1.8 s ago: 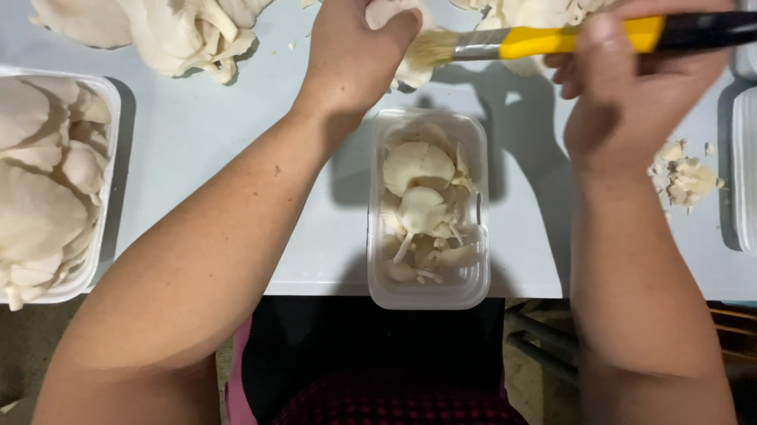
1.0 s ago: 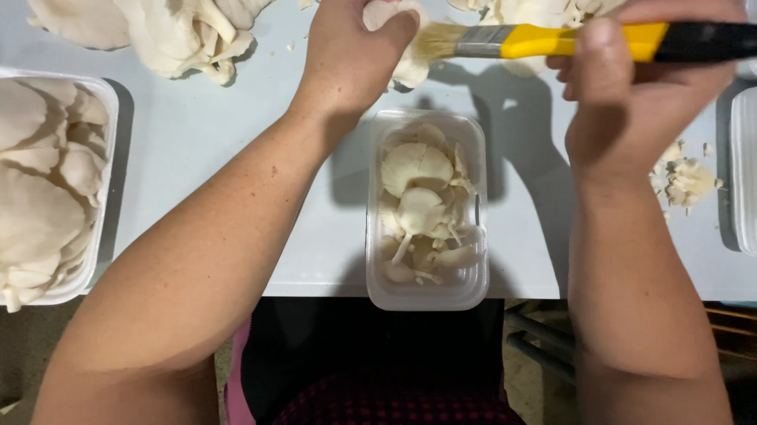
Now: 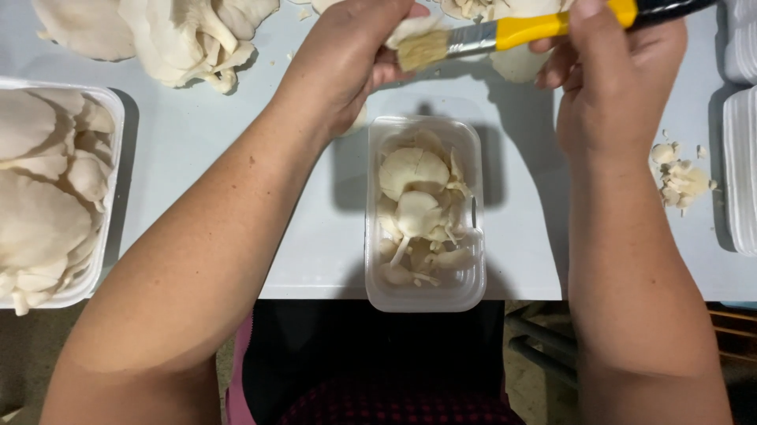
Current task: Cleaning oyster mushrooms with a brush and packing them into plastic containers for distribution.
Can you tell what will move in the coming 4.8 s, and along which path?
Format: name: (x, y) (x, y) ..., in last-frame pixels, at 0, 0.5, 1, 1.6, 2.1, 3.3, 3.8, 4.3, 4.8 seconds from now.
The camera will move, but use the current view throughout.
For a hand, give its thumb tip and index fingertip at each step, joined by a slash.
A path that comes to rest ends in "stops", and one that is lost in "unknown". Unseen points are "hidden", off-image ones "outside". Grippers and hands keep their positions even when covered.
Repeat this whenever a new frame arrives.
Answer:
yellow and black paintbrush: (554, 26) (598, 12) (610, 4) outside outside (602, 1) (546, 29) (598, 3) (582, 20)
small oyster mushroom cluster: (412, 33) (421, 37) (420, 44) (454, 179) (454, 174) (435, 148) stops
round oyster mushroom cap: (356, 118) (356, 118) (356, 118) (356, 118) (356, 118) (356, 118) (386, 45) (410, 20) (405, 7)
left hand: (415, 8)/(430, 19) (419, 3)/(429, 31) (420, 1)/(434, 32) (438, 154)/(496, 181) (453, 202)/(461, 195) (289, 76)/(348, 71) (342, 24)/(362, 19) (380, 37)/(398, 8) (378, 23)/(382, 1)
right hand: outside/(573, 11) outside/(672, 30) outside/(670, 27) outside/(666, 14) outside outside outside/(559, 4) outside (614, 6)/(609, 14)

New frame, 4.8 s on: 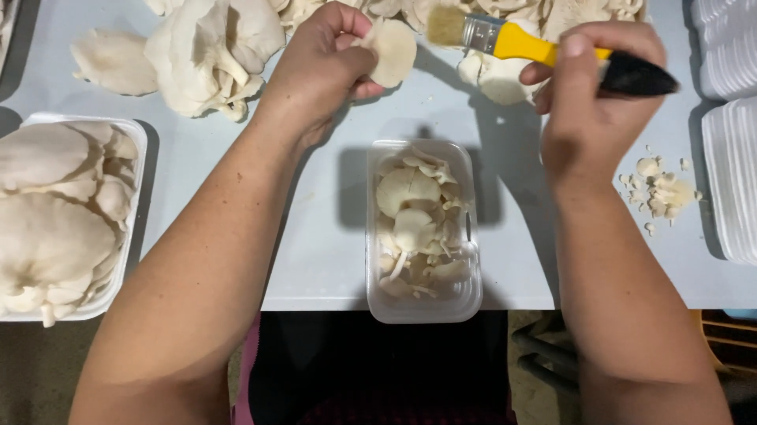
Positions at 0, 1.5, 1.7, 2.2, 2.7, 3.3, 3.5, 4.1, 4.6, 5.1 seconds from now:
yellow and black paintbrush: (550, 53) (514, 104) (531, 90) (540, 83) stops
round oyster mushroom cap: (389, 52) (379, 37) (405, 41) (409, 47) (409, 48) (408, 48) (412, 50) (408, 51) (412, 65) (409, 67)
left hand: (373, 58)/(375, 40) (380, 64)/(370, 21) (408, 64)/(388, 36) (409, 63)/(393, 42) (410, 64)/(395, 41) (410, 63)/(394, 43) (412, 66)/(395, 40) (409, 65)/(396, 47) (418, 78)/(408, 61) (403, 82)/(405, 66)
right hand: (575, 41)/(573, 48) (513, 92)/(497, 113) (469, 90)/(438, 83) (491, 93)/(430, 79) (483, 92)/(429, 78) (485, 96)/(434, 85) (480, 91)/(429, 78) (480, 87)/(437, 86) (489, 83)/(433, 71) (498, 97)/(438, 85)

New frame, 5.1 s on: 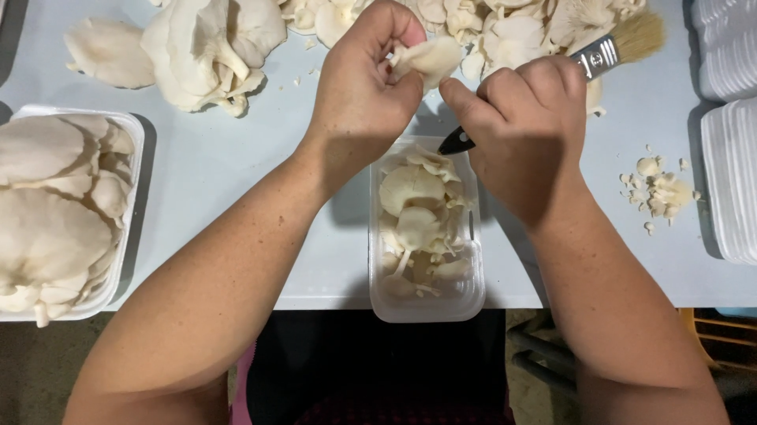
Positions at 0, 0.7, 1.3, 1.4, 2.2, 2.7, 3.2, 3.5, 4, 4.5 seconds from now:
yellow and black paintbrush: (551, 83) (531, 63) (553, 45) (551, 33) (569, 34) (573, 33) (550, 38) (559, 42) (518, 64) (547, 58)
round oyster mushroom cap: (427, 60) (385, 23) (392, 25) (394, 26) (432, 171) (443, 129) (402, 52) (396, 44) (398, 38) (401, 33)
left hand: (411, 77)/(415, 61) (380, 42)/(363, 31) (375, 47)/(374, 21) (376, 49)/(382, 21) (427, 151)/(437, 184) (430, 121)/(438, 103) (381, 46)/(375, 16) (369, 41)/(366, 13) (369, 35)/(367, 9) (368, 36)/(376, 16)
right hand: (507, 94)/(446, 80) (599, 50)/(580, 49) (602, 35)/(581, 38) (623, 28)/(595, 24) (585, 25)/(575, 27) (589, 24)/(578, 26) (589, 30)/(571, 30) (607, 42)/(588, 31) (545, 55)/(534, 50) (565, 49)/(557, 47)

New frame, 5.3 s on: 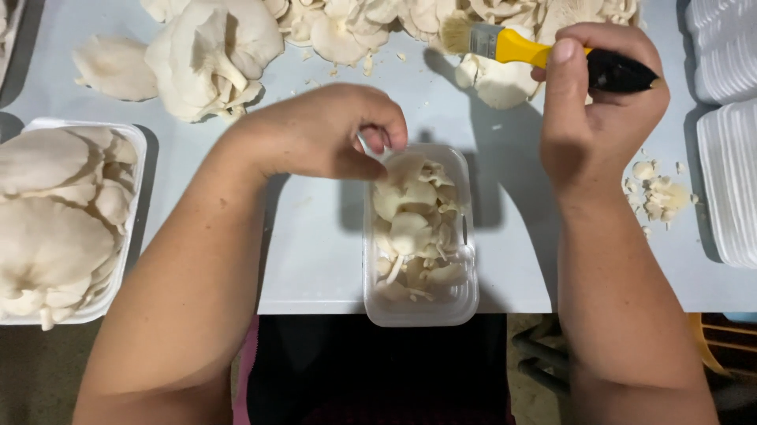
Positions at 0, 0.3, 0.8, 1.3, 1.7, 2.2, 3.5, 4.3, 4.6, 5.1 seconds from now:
yellow and black paintbrush: (546, 56) (541, 43) (495, 71) (508, 92) (512, 52) (519, 53) (550, 39) (536, 63) (563, 69) (573, 67)
tiny oyster mushroom piece: hidden hidden hidden hidden (347, 41) (371, 53) (458, 234) hidden hidden hidden
left hand: (381, 178)/(399, 160) (354, 127)/(378, 117) (272, 27)/(274, 35) (281, 31)/(290, 30) (337, 49)/(347, 26) (364, 54)/(367, 45) (467, 210)/(492, 243) (488, 236)/(468, 250) outside outside
right hand: (564, 43)/(555, 49) (551, 46)/(553, 25) (494, 77)/(498, 68) (495, 82)/(505, 90) (536, 61)/(536, 48) (533, 56)/(535, 42) (563, 36)/(567, 28) (530, 57)/(542, 51) (556, 50)/(572, 53) (566, 54)/(560, 42)

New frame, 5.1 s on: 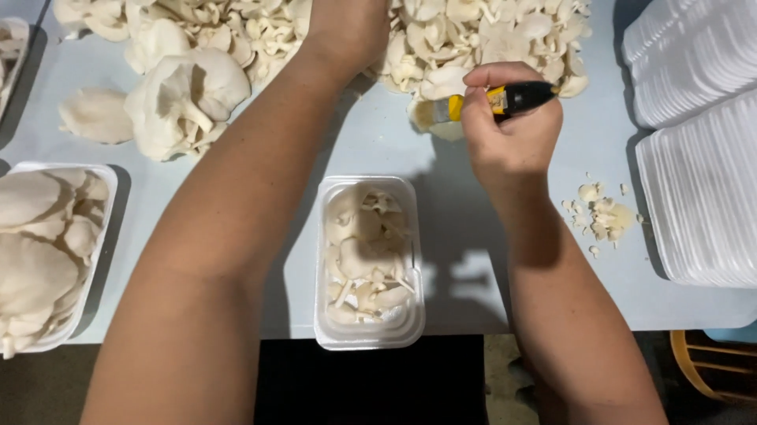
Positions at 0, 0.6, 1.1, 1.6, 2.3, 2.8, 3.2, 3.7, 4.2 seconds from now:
yellow and black paintbrush: (483, 104) (467, 82) (437, 88) (436, 86) (428, 89) (453, 99) (439, 103) (443, 101) (434, 106)
oyster mushroom with short stem: hidden (336, 36) (321, 79) (329, 67) (326, 81) (322, 79) (321, 75) (323, 79) (313, 89)
left hand: (334, 12)/(340, 5) (319, 46)/(322, 22) (298, 78)/(300, 65) (300, 69)/(320, 61) (310, 84)/(315, 82) (307, 88)/(315, 71) (300, 73)/(297, 74) (299, 82)/(307, 82) (302, 80)/(304, 85)
right hand: (475, 93)/(468, 84) (470, 70)/(472, 68) (455, 87)/(447, 80) (469, 83)/(454, 75) (454, 91)/(444, 81) (482, 88)/(471, 87) (459, 96)/(447, 96) (463, 91)/(452, 91) (450, 96)/(441, 99)

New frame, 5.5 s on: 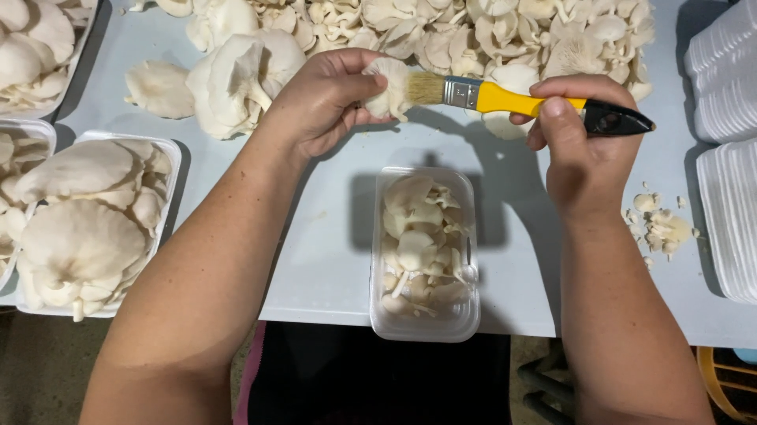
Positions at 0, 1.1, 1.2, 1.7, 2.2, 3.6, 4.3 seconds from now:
yellow and black paintbrush: (528, 105) (531, 95) (509, 103) (522, 94) (556, 82) (560, 81) (560, 87)
oyster mushroom with short stem: (388, 87) (376, 78) (379, 78) (393, 81) (411, 114) (435, 224) (435, 224)
left hand: (387, 83)/(398, 74) (380, 59)/(380, 48) (380, 61)/(379, 49) (381, 48)/(395, 61) (399, 121)/(425, 105) (411, 105)/(433, 89) (350, 17)/(374, 3)
right hand: (551, 100)/(536, 100) (548, 88)/(537, 85) (526, 95)/(517, 94) (557, 86)/(542, 85) (587, 72)/(575, 72) (580, 75)/(571, 71) (568, 87)/(560, 75)

